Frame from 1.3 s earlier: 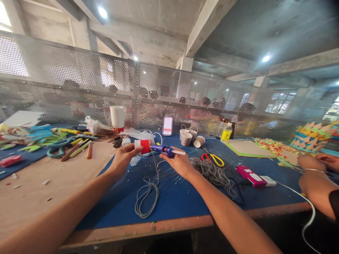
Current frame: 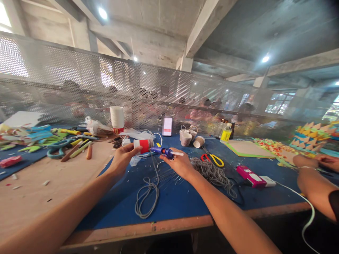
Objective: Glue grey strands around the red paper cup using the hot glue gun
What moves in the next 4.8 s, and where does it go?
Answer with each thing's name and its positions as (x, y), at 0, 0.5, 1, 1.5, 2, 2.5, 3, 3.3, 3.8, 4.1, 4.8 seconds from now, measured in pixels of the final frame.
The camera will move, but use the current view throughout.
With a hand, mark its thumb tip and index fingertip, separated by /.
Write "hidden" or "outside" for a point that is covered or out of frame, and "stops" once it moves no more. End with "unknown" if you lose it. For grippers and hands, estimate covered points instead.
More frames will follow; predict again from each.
red and white paper cup: (143, 145) (144, 146) (145, 147) (146, 147) (147, 148) (148, 149) (146, 147) (149, 151) (155, 158) stops
blue hot glue gun: (165, 152) (165, 152) (166, 151) (167, 150) (177, 141) (175, 151) (178, 153) hidden hidden hidden hidden
left hand: (145, 147)/(146, 145) (145, 147)/(146, 145) (146, 148)/(147, 146) (147, 149)/(148, 147) (146, 149)/(148, 147) (146, 150)/(148, 148) (146, 148)/(148, 146) (149, 152)/(151, 149) (155, 159)/(157, 155) stops
right hand: (161, 157)/(166, 156) (161, 157)/(167, 156) (162, 155)/(168, 155) (163, 154)/(169, 155) (176, 147)/(179, 143) (179, 156)/(180, 151) (156, 162)/(157, 158) (162, 152)/(163, 154) (163, 149)/(164, 151) stops

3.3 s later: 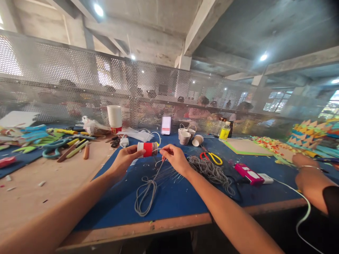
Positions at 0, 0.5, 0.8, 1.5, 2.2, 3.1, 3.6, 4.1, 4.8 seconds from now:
red and white paper cup: (147, 150) (153, 157) (154, 159) stops
left hand: (147, 151)/(149, 148) (153, 158)/(156, 154) (154, 161)/(157, 156) stops

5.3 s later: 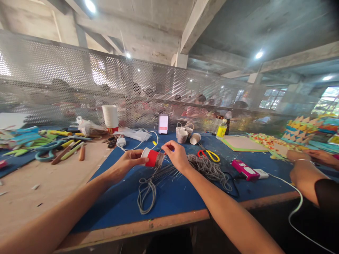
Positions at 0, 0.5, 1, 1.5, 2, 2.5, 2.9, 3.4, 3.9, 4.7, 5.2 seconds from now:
left hand: (150, 160)/(154, 156) (151, 160)/(154, 156) (150, 160)/(154, 156) (150, 160)/(153, 157) (150, 160)/(153, 157) (150, 161)/(153, 157) (150, 159)/(153, 157) (150, 159)/(154, 157) (150, 159)/(154, 156) (148, 155)/(152, 152) (143, 147)/(149, 149)
right hand: (163, 147)/(164, 150) (163, 146)/(164, 149) (163, 147)/(164, 150) (163, 147)/(164, 150) (163, 147)/(164, 150) (163, 147)/(164, 150) (163, 148)/(164, 151) (163, 148)/(164, 151) (164, 146)/(163, 149) (158, 149)/(158, 150) (157, 152)/(159, 147)

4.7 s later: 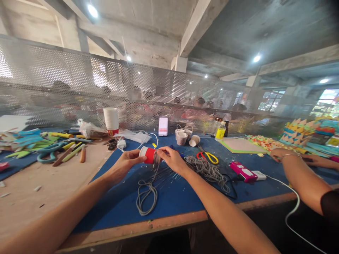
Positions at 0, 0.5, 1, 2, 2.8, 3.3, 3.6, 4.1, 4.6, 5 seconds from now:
red and white paper cup: (149, 155) (148, 156) (146, 153) (143, 150) (142, 149) (140, 148) stops
blue hot glue gun: hidden hidden hidden (171, 151) (166, 143) (165, 145) (160, 149) stops
left hand: (148, 157)/(151, 154) (143, 149)/(148, 151) (144, 152)/(146, 151) (141, 150)/(143, 149) (140, 150)/(141, 148) (140, 150)/(141, 147) stops
right hand: (158, 151)/(157, 152) (156, 154)/(158, 150) (155, 158)/(157, 148) (174, 156)/(176, 151) (166, 144)/(165, 148) (158, 150)/(159, 153) (154, 155)/(155, 153) (154, 157)/(156, 157) stops

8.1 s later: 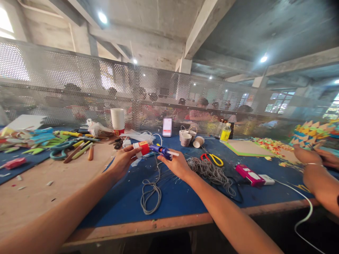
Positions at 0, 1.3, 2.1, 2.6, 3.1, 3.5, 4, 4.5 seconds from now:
blue hot glue gun: (164, 152) (163, 152) (163, 153) (166, 149) (170, 149) (172, 154) stops
right hand: (159, 157)/(161, 156) (158, 158)/(162, 158) (158, 158)/(162, 159) (161, 153)/(164, 152) (173, 156)/(176, 150) (175, 160)/(178, 154) (175, 149)/(174, 149) (170, 128)/(167, 128)

